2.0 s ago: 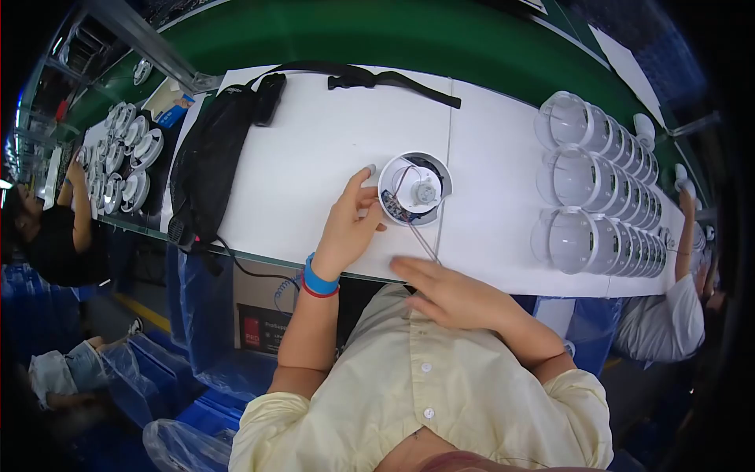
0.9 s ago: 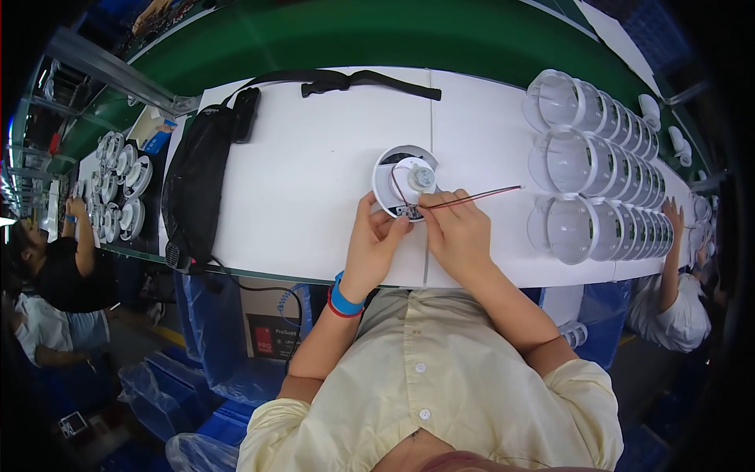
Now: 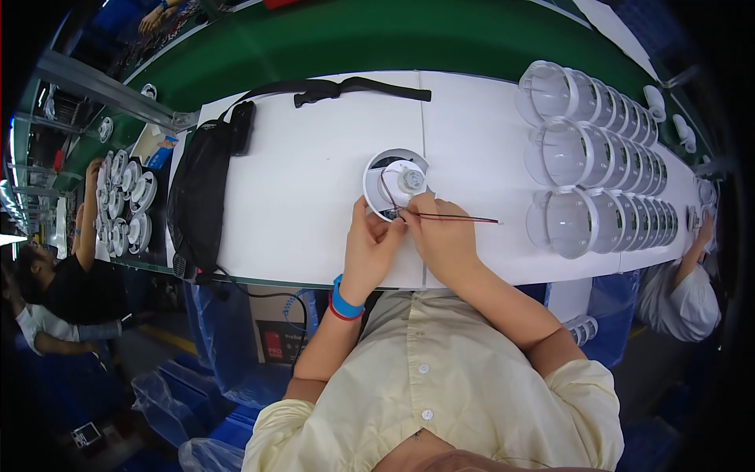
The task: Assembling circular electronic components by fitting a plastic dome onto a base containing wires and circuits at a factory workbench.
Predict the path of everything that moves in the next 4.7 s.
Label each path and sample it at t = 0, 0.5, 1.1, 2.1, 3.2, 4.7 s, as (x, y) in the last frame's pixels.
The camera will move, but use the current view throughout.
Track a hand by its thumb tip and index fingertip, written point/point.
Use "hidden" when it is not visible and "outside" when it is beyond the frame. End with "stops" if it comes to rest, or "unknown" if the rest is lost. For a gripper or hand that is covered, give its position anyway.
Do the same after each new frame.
round base with circuit board and wires: (396, 184) (389, 184) (403, 178) (394, 176) (402, 189) (412, 188)
white plastic dome housing: (559, 222) (559, 222) (556, 218) (480, 237) (487, 214) (457, 199)
left hand: (402, 222)/(380, 192) (461, 249)/(477, 237) (430, 209)/(431, 207) (451, 203)/(448, 199) (388, 217)/(365, 162) (438, 217)/(386, 163)
right hand: (408, 215)/(419, 213) (402, 232)/(406, 211) (554, 234)/(569, 198) (504, 251)/(469, 181) (480, 237)/(489, 169) (434, 238)/(486, 165)

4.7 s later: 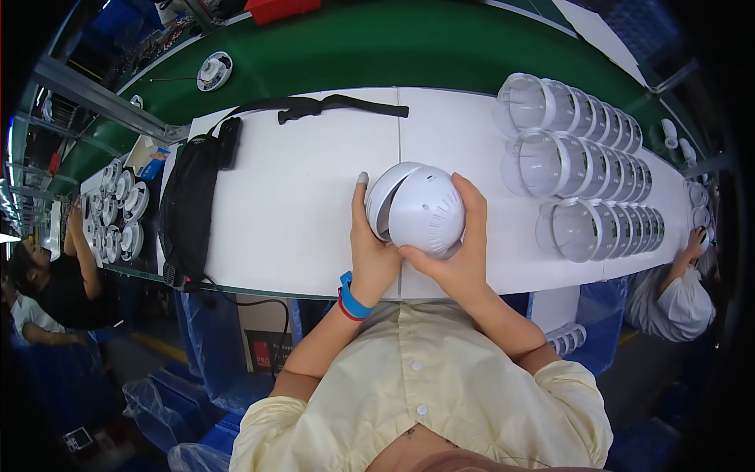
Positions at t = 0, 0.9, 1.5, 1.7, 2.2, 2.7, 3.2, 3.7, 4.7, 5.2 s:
round base with circuit board and wires: (387, 201) (369, 212) (364, 206) (348, 181) (386, 24) hidden hidden hidden hidden hidden
white plastic dome housing: (426, 212) (402, 203) (388, 199) (360, 178) (277, 38) (412, 6) (500, 25) stops
round base with circuit board and wires: (214, 72) (214, 72) (214, 72) (214, 72) (214, 72) (214, 72) (260, 38) (343, 165) (343, 170) (346, 157)
white plastic dome housing: (532, 164) (532, 164) (532, 164) (532, 164) (532, 164) (532, 164) (532, 164) (532, 164) (466, 141) (427, 201)
left hand: (413, 229)/(363, 177) (335, 193)/(371, 163) (342, 157)/(403, 165) (325, 149)/(382, 141) (305, 118)/(311, 112) (351, 136)/(347, 122) (345, 137)/(340, 123) (315, 162)/(281, 125) (397, 170)/(393, 173) (400, 169)/(395, 164)
right hand: (407, 250)/(458, 178) (396, 234)/(419, 161) (409, 174)/(404, 150) (380, 197)/(392, 131) (402, 22)/(393, 26) (441, 31)/(438, 2) (330, 44)/(331, 47) (375, 175)/(361, 166) (475, 147)/(479, 107) (455, 204)/(414, 146)

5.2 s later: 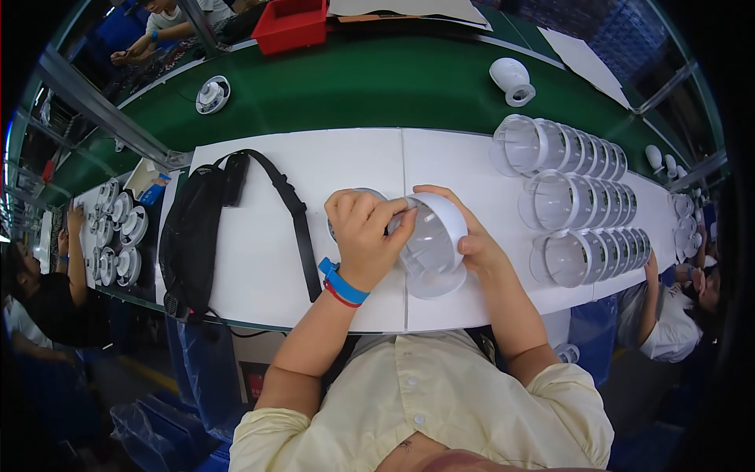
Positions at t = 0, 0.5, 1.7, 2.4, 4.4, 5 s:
round base with circuit board and wires: (363, 203) (367, 212) (395, 230) (389, 229) (375, 166) (364, 192)
white plastic dome housing: (434, 242) (435, 248) (453, 201) (453, 201) (405, 186) (388, 203)
left hand: (408, 211)/(404, 208) (398, 211)/(395, 203) (402, 266)/(363, 232) (405, 264)/(366, 227) (379, 201)/(352, 164) (337, 178)/(374, 158)
right hand: (461, 246)/(418, 189) (453, 254)/(423, 195) (415, 257)/(415, 250) (422, 256)/(418, 249) (387, 210)/(434, 151) (381, 227)/(411, 169)

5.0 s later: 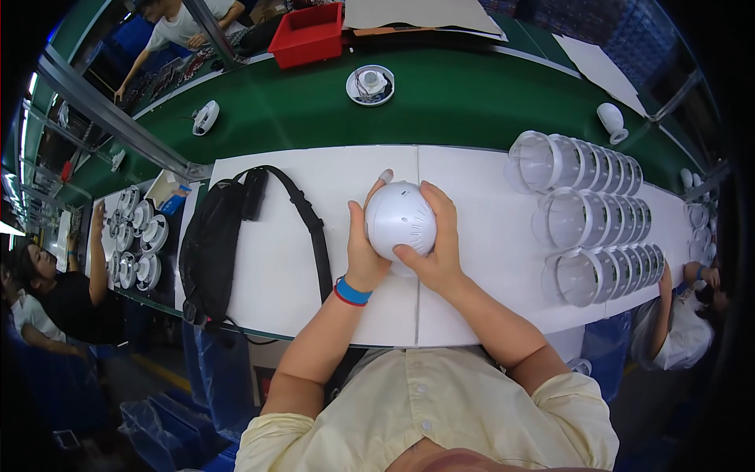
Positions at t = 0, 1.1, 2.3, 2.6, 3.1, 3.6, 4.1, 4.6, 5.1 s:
white plastic dome housing: (402, 221) (479, 85) (487, 120) (487, 120) hidden hidden hidden hidden hidden
blue crate with plastic liner and printed cardboard: (242, 378) (242, 378) (242, 378) (242, 378) (260, 441) (277, 427) (263, 381) (266, 412) (285, 419)
left hand: (352, 198)/(389, 177) (94, 354)/(88, 340) (307, 370)/(301, 372) (263, 437)/(257, 448) (278, 429)/(284, 436) (268, 420)/(272, 427) (279, 427)/(285, 435) (296, 441)/(281, 443) outside
right hand: (394, 246)/(424, 189) (478, 67)/(489, 73) (348, 249)/(337, 239) (276, 320)/(264, 321) (242, 378)/(231, 379) (229, 264)/(233, 259) (256, 305)/(259, 290) (256, 339)/(263, 324) (258, 396)/(262, 384)

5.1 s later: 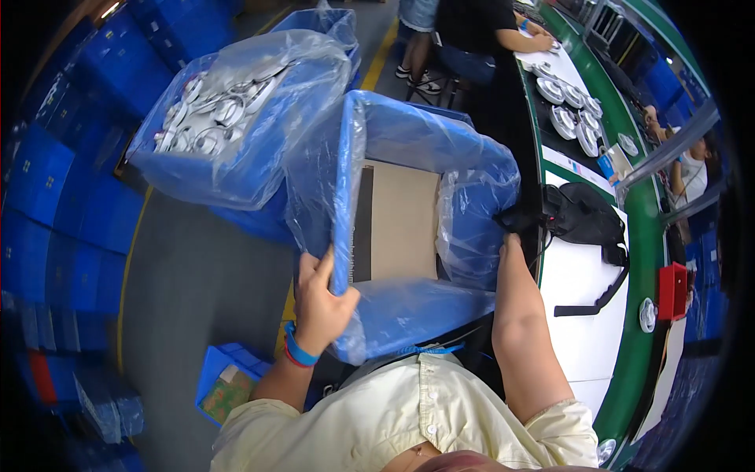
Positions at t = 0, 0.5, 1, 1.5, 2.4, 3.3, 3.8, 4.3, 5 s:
black waist bag with strap: (582, 215) (582, 215) (582, 215) (582, 215) (582, 215) (582, 215) (582, 215) (582, 215) (552, 242)
blue crate with plastic liner and printed cardboard: (403, 224) (384, 273) (313, 315) (304, 304) (285, 309) (269, 296) (256, 287) (265, 289) (265, 289)
left hand: (345, 289)/(332, 243) (354, 334)/(329, 295) (268, 367)/(249, 336) (255, 373)/(243, 363) (325, 369)/(327, 368) (320, 335)/(303, 329) (326, 310)/(317, 309) (324, 271)/(326, 269) (504, 231)/(514, 242)
right hand: (522, 249)/(509, 243) (497, 186)/(501, 190) (431, 185)/(446, 179) (364, 257)/(367, 252) (307, 299)/(313, 290) (350, 326)/(342, 307) (419, 328)/(418, 306) (447, 347)/(451, 328) (549, 235)/(576, 222)

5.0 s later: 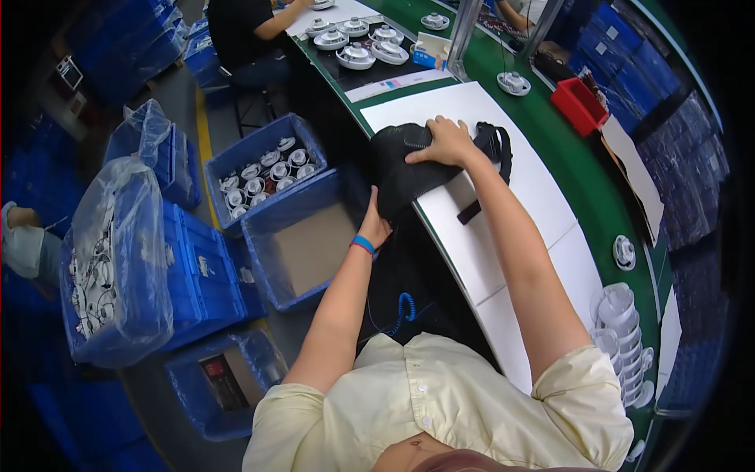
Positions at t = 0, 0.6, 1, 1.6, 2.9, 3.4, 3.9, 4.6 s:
black waist bag with strap: (415, 163) (463, 125) (488, 137) (488, 137) (506, 154) (515, 158) (493, 150) (493, 150)
left hand: (370, 188)/(388, 189) (430, 107)/(403, 86) (385, 16)/(379, 18) (521, 225)/(540, 198) (352, 246)/(358, 218) (329, 232)/(325, 220) (207, 252)/(192, 247) (126, 306)/(129, 321)
right hand: (406, 161)/(426, 128) (486, 136)/(512, 135) (421, 199)/(384, 175) (419, 234)/(398, 236) (443, 150)/(441, 142) (457, 166)/(451, 143) (434, 178)/(417, 164) (290, 208)/(275, 206)

